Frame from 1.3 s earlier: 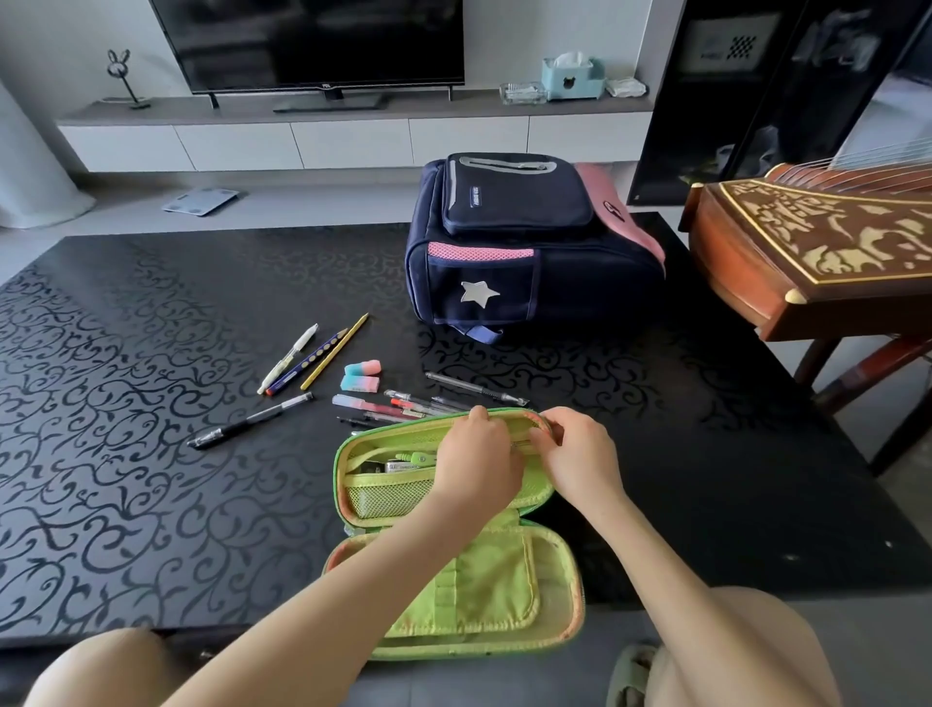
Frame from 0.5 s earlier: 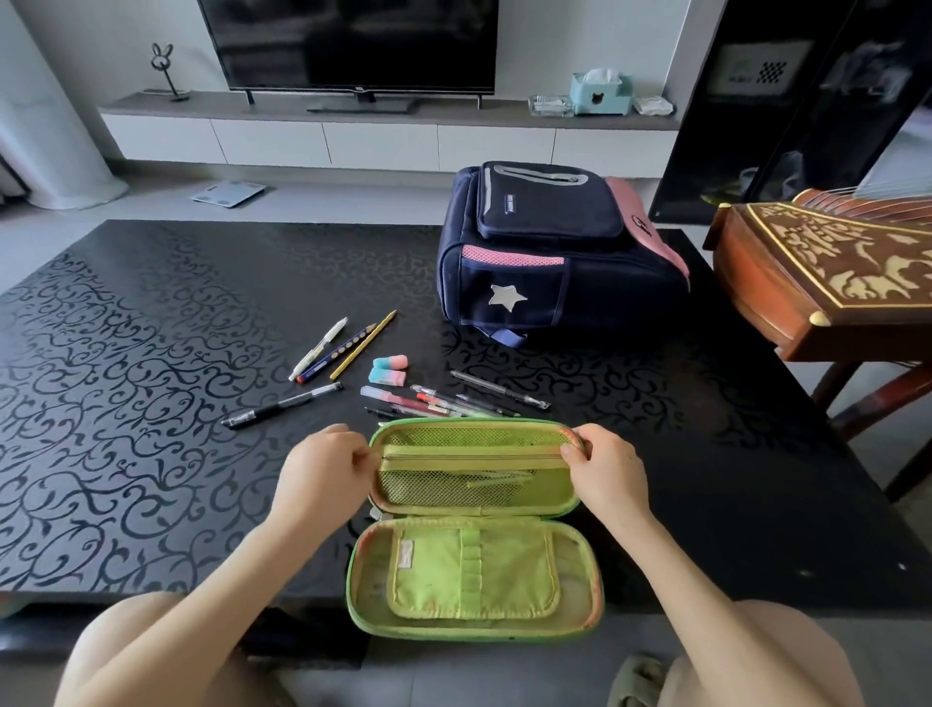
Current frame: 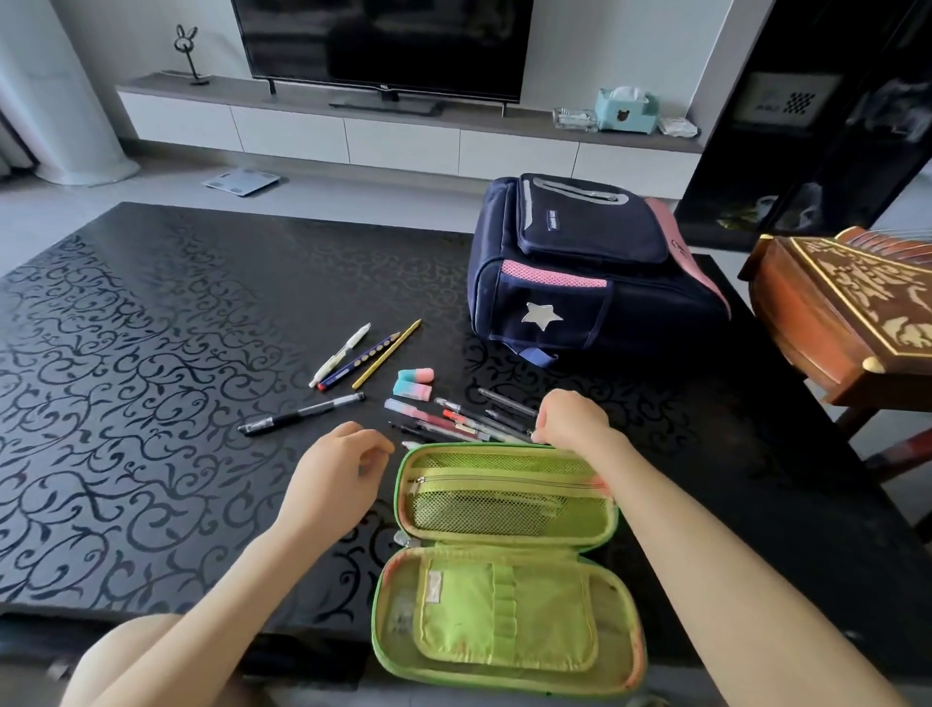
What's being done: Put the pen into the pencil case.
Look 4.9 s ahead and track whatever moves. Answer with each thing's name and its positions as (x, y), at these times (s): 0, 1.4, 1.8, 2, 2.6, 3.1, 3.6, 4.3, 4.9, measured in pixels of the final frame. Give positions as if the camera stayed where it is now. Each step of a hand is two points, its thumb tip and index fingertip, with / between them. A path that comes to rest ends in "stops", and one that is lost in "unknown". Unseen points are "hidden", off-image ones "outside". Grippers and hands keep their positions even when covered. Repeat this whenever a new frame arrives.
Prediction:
black pen: (511, 421) (469, 575) (476, 572) (507, 572) stops
clear pen with black grip: (513, 405) (513, 405) (513, 405) (513, 405) (529, 411) (541, 362) (536, 506) (488, 569) (469, 565)
left hand: (378, 450)/(392, 449) (469, 584)/(477, 567) (431, 563)/(438, 551) (456, 573)/(468, 560) (452, 564)/(454, 557) (449, 562)/(450, 551) (446, 533)/(454, 517) (403, 583)/(426, 578) (427, 572)/(458, 570)
right hand: (535, 434)/(543, 430) (553, 594)/(549, 581) (549, 597)/(547, 578) (547, 598)/(554, 586) (574, 423)/(577, 414) (571, 409)/(574, 413) (525, 592)/(518, 593) (588, 601)/(579, 586) (572, 583)/(569, 587)

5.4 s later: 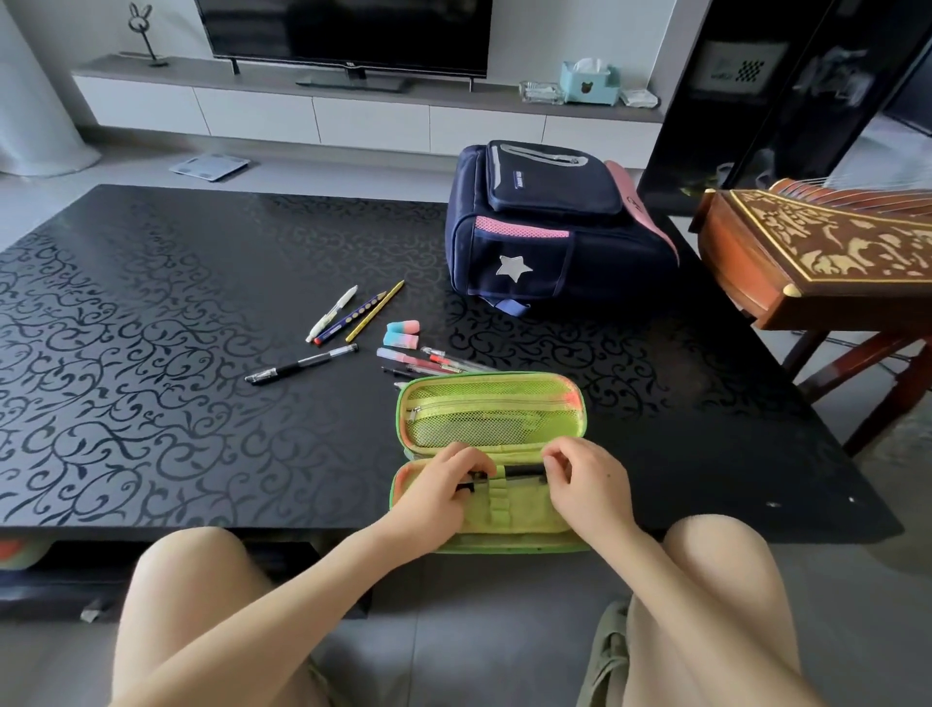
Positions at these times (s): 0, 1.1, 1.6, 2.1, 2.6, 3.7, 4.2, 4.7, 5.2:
clear gel pen with black grip: (459, 360) (406, 388) (426, 493) (460, 488) (473, 491) stops
blue dotted pencil: (351, 318) (351, 318) (351, 318) (351, 318) (351, 318) (340, 284) (440, 495) (431, 498) (490, 505)
yellow pencil: (374, 312) (374, 312) (374, 312) (374, 312) (374, 312) (393, 295) (588, 434) (601, 464) (593, 469)
left hand: (454, 487)/(490, 471) (385, 391)/(387, 370) (390, 498)/(399, 488) (460, 496)/(461, 485) (320, 385)/(322, 389) (313, 306)/(313, 310) (401, 491)/(410, 492) (382, 495)/(393, 496) (446, 503)/(455, 500)
right hand: (549, 458)/(543, 460) (480, 368)/(476, 380) (537, 467)/(532, 476) (537, 473)/(530, 478) (448, 375)/(443, 382) (378, 298)/(367, 299) (551, 422)/(546, 419) (569, 465)/(563, 462) (561, 476)/(556, 467)

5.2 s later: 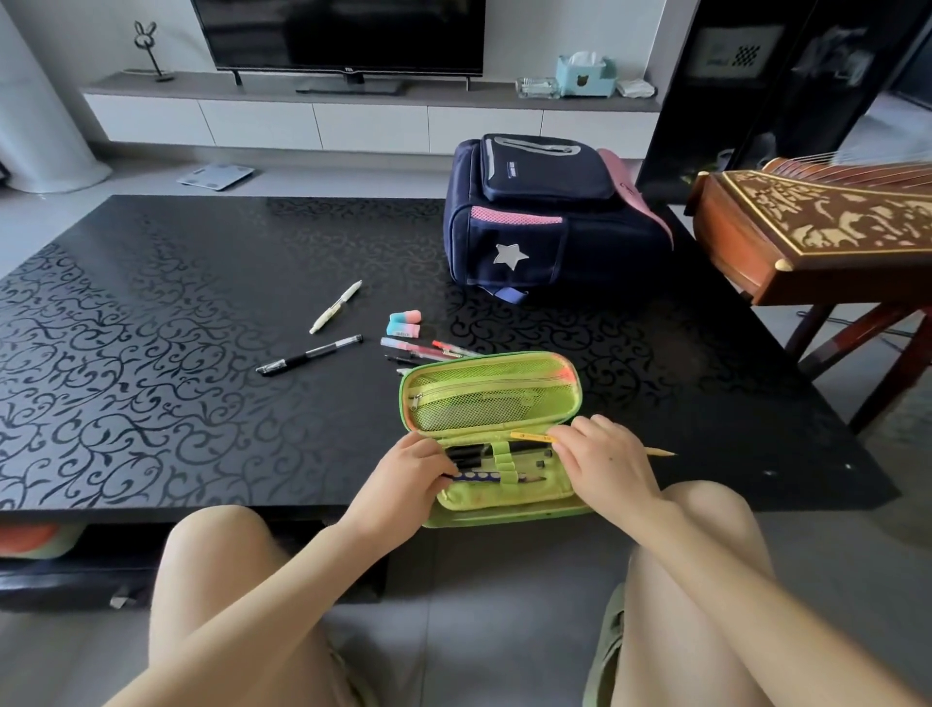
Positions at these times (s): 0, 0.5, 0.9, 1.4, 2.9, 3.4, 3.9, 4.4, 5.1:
yellow pencil: (591, 443) (536, 462) (466, 473) (491, 490) stops
black capped gel pen: (310, 354) (310, 354) (310, 354) (310, 354) (314, 351) (341, 345) (515, 498) (499, 506) (499, 506)
pair of red pens: (431, 351) (431, 351) (431, 351) (431, 351) (437, 357) (427, 306) (520, 361) (486, 502) (465, 500)
left hand: (449, 477)/(458, 474) (418, 441)/(429, 439) (396, 475)/(400, 479) (439, 489)/(438, 500) (298, 355)/(296, 350) (327, 358)/(329, 356) (500, 492)/(507, 480) (430, 502)/(428, 495) (397, 475)/(399, 479)
right hand: (560, 450)/(554, 442) (520, 463)/(515, 463) (544, 448)/(535, 442) (579, 457)/(572, 446) (447, 361)/(466, 361) (447, 325)/(461, 331) (551, 380)/(557, 380) (513, 494)/(515, 488) (456, 480)/(456, 474)

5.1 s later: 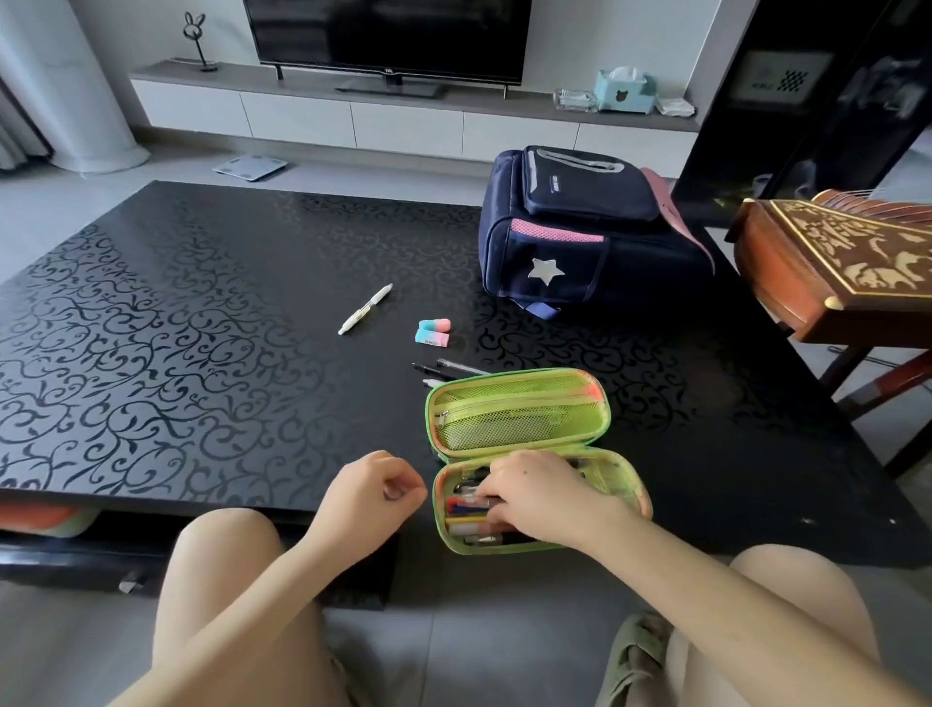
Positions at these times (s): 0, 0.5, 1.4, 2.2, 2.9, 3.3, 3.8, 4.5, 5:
pair of red pens: (488, 520) (518, 523) stops
white pen and slim black pen: (437, 376) (437, 376) (444, 377) (515, 485) (509, 495) stops
gray translucent pen: (465, 367) (465, 367) (462, 370) (548, 345) (511, 464) (492, 466) (503, 443) stops
cream white pen: (366, 309) (366, 309) (366, 309) (366, 309) (366, 309) (366, 309) (361, 309) (486, 379) (529, 474)
left hand: (421, 490)/(424, 494) (408, 383)/(408, 383) (386, 400)/(398, 398) (485, 470)/(479, 475) (386, 440)/(382, 443) (451, 482)/(453, 483) (362, 345)/(349, 335) (447, 409)/(450, 411) (491, 473)/(501, 462)
right hand: (482, 500)/(480, 493) (472, 361)/(483, 362) (472, 369)/(475, 375) (570, 367)/(576, 368) (513, 456)/(519, 461) (495, 469)/(490, 460) (471, 391)/(462, 405) (570, 419)/(557, 408) (579, 447)/(566, 439)

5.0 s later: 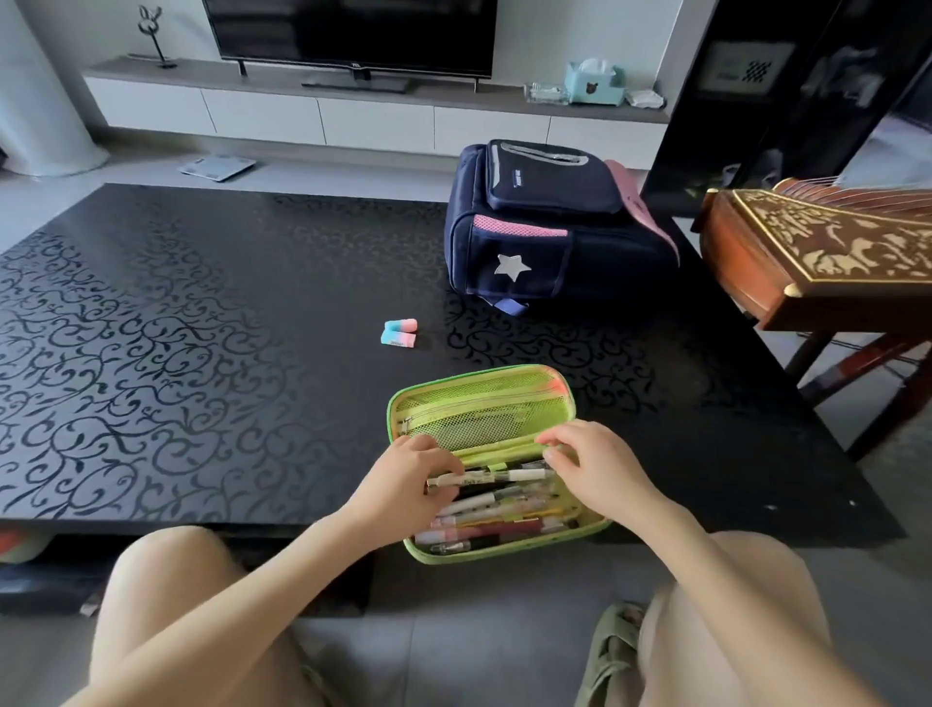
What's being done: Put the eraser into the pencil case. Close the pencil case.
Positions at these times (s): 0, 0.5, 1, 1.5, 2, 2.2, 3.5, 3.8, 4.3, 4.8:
green pencil case: (494, 464) (495, 464) (500, 470) (463, 452) (456, 442) (456, 442) (456, 442) (456, 442) (459, 438) (462, 474)
cream white pen: (489, 477) (460, 443) (460, 443) (460, 443) (460, 443) (460, 443) (460, 443) (460, 443) (460, 443) hidden
pink and blue eraser: (400, 325) (400, 325) (404, 324) (388, 333) (389, 335) (452, 320) (546, 468) (542, 467) (542, 467) hidden
pink and blue eraser: (398, 338) (398, 338) (404, 334) (397, 354) (422, 348) (436, 344) (540, 495) (532, 486) (532, 486) hidden
left hand: (455, 476)/(466, 464) (372, 377)/(375, 369) (408, 330)/(404, 320) (389, 328)/(373, 328) (392, 337)/(393, 328) (464, 320)/(464, 314) (560, 457)/(525, 458) (524, 393)/(502, 403) (395, 368)/(401, 361) (393, 548)/(410, 475)
right hand: (544, 445)/(532, 437) (502, 398)/(495, 396) (523, 375)/(519, 367) (488, 354)/(494, 353) (505, 349)/(507, 335) (493, 350)/(498, 320) (592, 446)/(581, 449) (575, 425)/(567, 429) (526, 367)/(531, 344) (560, 539)/(543, 490)

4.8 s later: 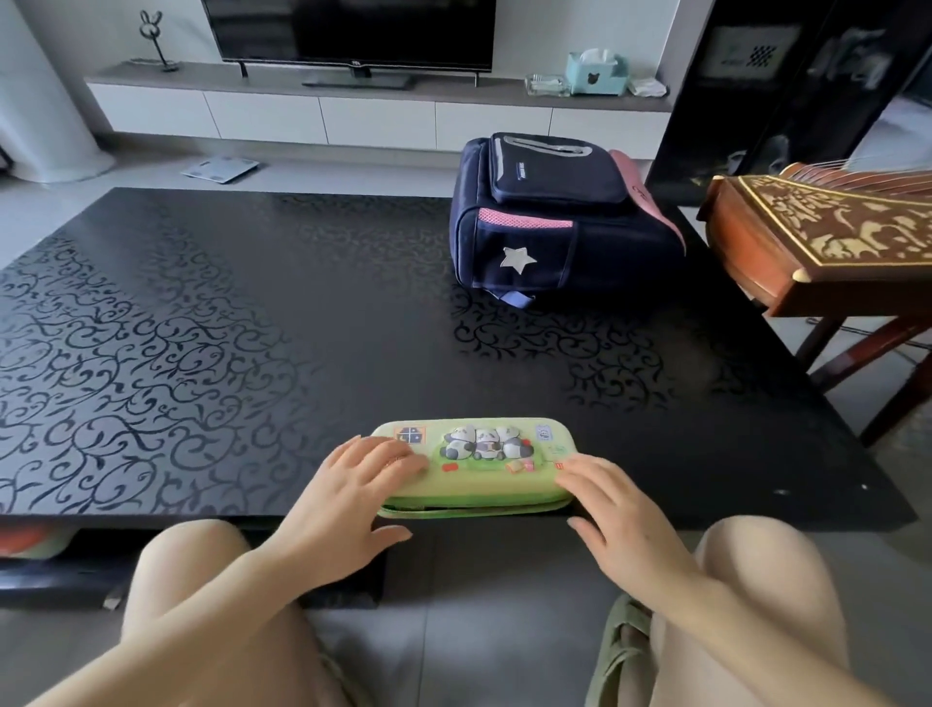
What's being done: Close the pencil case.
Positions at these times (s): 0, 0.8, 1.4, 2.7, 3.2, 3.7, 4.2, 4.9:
green pencil case: (473, 465) (471, 467) (472, 467) (477, 472) (475, 461) (478, 461) (474, 455) (545, 403)
left hand: (408, 538)/(422, 466) (388, 411)/(400, 402) (378, 424)/(379, 440) (416, 502)/(418, 438) (418, 521)/(469, 412) (423, 519)/(461, 408) (416, 505)/(460, 409) (480, 388)/(495, 320)
right hand: (572, 528)/(554, 479) (441, 528)/(432, 449) (442, 517)/(438, 449) (480, 513)/(484, 527) (413, 524)/(434, 559) (571, 488)/(602, 492) (572, 420)/(587, 416) (563, 461)/(563, 375)

